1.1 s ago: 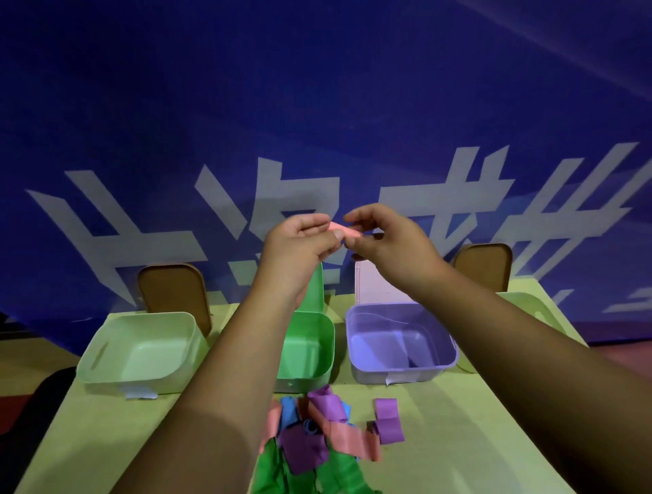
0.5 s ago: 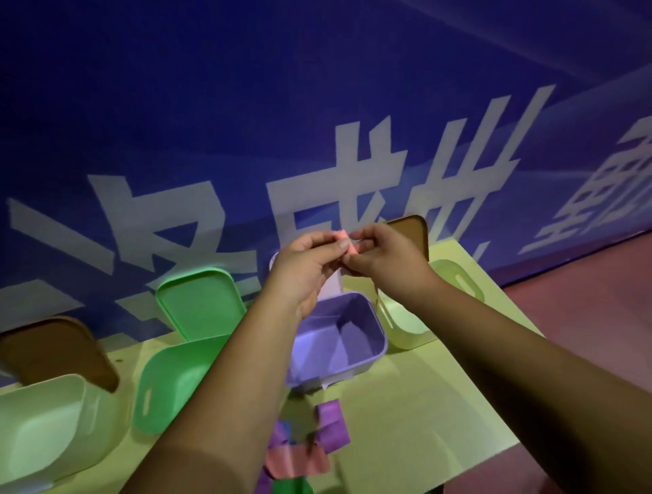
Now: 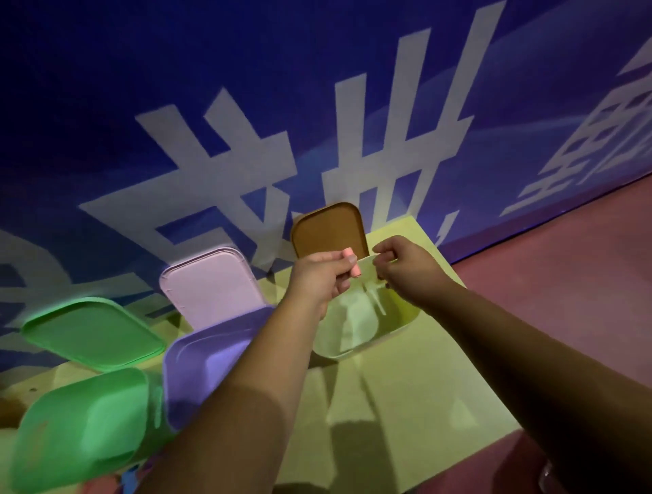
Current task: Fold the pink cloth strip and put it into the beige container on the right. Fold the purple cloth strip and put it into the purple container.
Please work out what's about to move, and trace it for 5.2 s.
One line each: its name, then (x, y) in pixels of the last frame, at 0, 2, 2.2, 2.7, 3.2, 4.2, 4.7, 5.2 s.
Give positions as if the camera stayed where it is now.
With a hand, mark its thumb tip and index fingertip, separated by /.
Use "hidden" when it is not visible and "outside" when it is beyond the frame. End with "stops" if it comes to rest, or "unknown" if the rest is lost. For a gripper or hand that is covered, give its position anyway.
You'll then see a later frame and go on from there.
pink cloth strip: (351, 262) (383, 293) stops
purple cloth strip: outside outside outside outside outside outside outside (103, 488)
left hand: (353, 260)/(353, 261) (380, 282)/(373, 287) (389, 286)/(382, 289) (304, 281)/(306, 283) (185, 373)/(188, 372) outside outside outside/(35, 490)
right hand: (382, 260)/(375, 251) (404, 267)/(401, 268) (407, 265)/(403, 265) (321, 262)/(320, 271) (218, 357)/(220, 366) outside outside outside/(81, 483)

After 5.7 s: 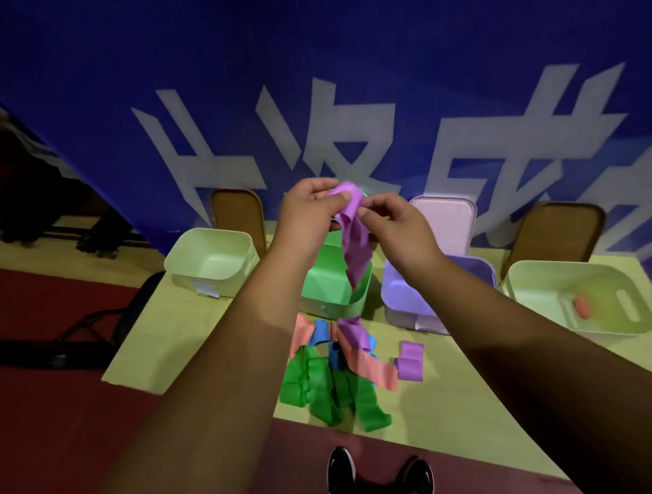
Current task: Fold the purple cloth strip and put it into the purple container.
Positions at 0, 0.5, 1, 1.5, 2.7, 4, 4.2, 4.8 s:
purple cloth strip: (354, 232) (410, 221) (466, 222) (487, 220) (405, 229) (444, 225) stops
left hand: (345, 198)/(339, 187) (402, 162)/(404, 173) (430, 178)/(436, 177) (411, 236)/(436, 202) (373, 217)/(383, 221) (427, 176)/(428, 167) (436, 176)/(436, 166) (450, 160)/(448, 147)
right hand: (359, 212)/(358, 210) (424, 166)/(415, 177) (480, 171)/(470, 184) (498, 205)/(494, 214) (428, 215)/(427, 223) (438, 183)/(446, 198) (446, 190)/(455, 182) (432, 192)/(448, 171)

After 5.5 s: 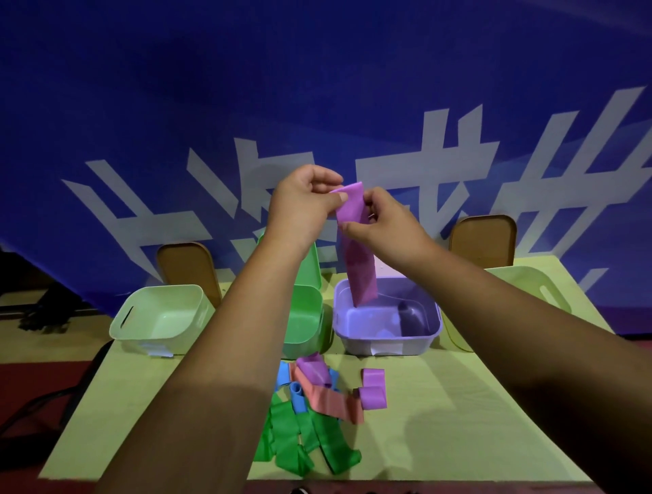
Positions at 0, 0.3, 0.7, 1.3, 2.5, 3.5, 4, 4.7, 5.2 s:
purple cloth strip: (357, 247) (357, 237) (351, 242) (356, 233) (370, 225) (380, 229) (371, 236) (371, 238) (373, 231)
left hand: (341, 200)/(338, 185) (337, 192)/(332, 178) (336, 191)/(331, 177) (339, 186)/(339, 183) (358, 173)/(361, 176) (365, 189)/(368, 184) (365, 201)/(368, 190) (361, 196)/(365, 185) (361, 194)/(365, 183)
right hand: (342, 221)/(353, 204) (358, 202)/(352, 205) (355, 195)/(352, 191) (358, 182)/(356, 186) (373, 173)/(371, 176) (381, 181)/(379, 185) (379, 193)/(373, 191) (377, 186)/(372, 189) (381, 192)/(376, 183)

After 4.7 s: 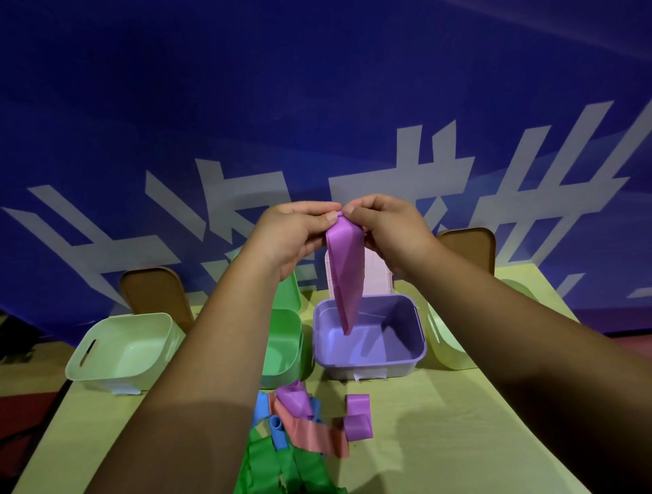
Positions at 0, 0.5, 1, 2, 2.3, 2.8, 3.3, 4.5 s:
purple cloth strip: (346, 267) (348, 259) (351, 263) (343, 259) (344, 241) (342, 152) (309, 31) (361, 12)
left hand: (333, 222)/(337, 210) (333, 220)/(337, 207) (340, 211)/(340, 210) (332, 195)/(335, 208) (327, 175)/(333, 185) (310, 51)/(323, 66) outside outside
right hand: (349, 211)/(344, 214) (354, 217)/(349, 208) (357, 215)/(352, 206) (353, 196)/(344, 204) (346, 193)/(343, 183) (341, 60)/(327, 51) outside outside

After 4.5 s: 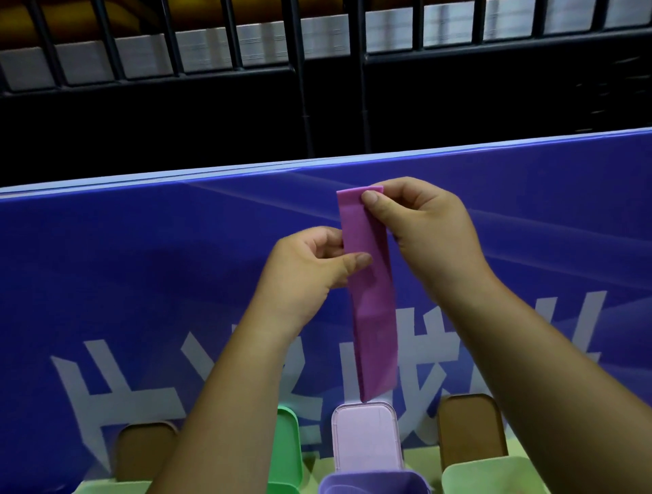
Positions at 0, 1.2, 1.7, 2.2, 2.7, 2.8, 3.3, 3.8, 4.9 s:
purple cloth strip: (370, 290) (375, 291) (377, 307) (378, 306) (370, 313) (370, 314) (366, 322) (364, 323) (358, 333)
left hand: (365, 258)/(363, 243) (360, 248)/(370, 248) (363, 254)/(365, 237) (362, 242)/(364, 236) (350, 234)/(354, 239) (350, 236)/(353, 240) (348, 245)/(351, 246) (345, 254)/(349, 250) (342, 257)/(342, 254)
right hand: (373, 194)/(367, 197) (386, 210)/(376, 211) (386, 222)/(378, 219) (379, 230)/(373, 227) (374, 240)/(367, 232) (374, 241)/(367, 233) (371, 241)/(363, 239) (370, 247)/(360, 241) (360, 259)/(356, 244)

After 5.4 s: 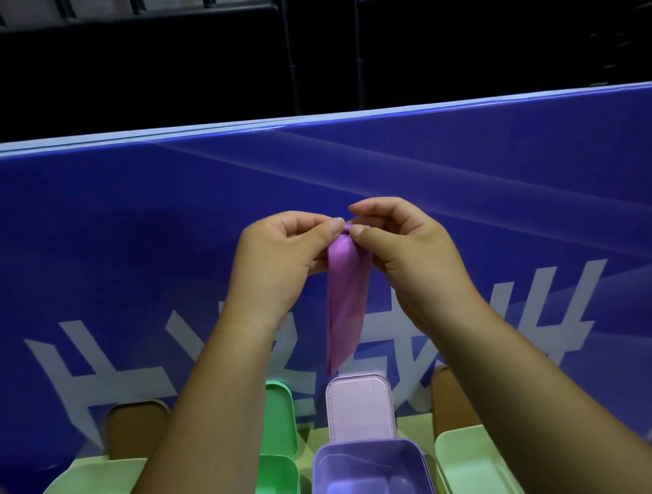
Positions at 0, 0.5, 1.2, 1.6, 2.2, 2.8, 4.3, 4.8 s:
purple cloth strip: (347, 290) (345, 320) (342, 312) (342, 312) (347, 303) (355, 308) (347, 294) (347, 292)
left hand: (336, 226)/(337, 226) (332, 238)/(327, 227) (331, 246)/(326, 235) (333, 253)/(335, 239) (339, 250)/(339, 238) (345, 245)/(346, 241) (338, 234)/(337, 229) (334, 237)/(341, 243)
right hand: (357, 232)/(353, 213) (351, 234)/(345, 230) (353, 234)/(351, 226) (356, 243)/(351, 234) (359, 234)/(355, 236) (358, 247)/(361, 228) (364, 232)/(357, 243) (359, 241)/(360, 235)

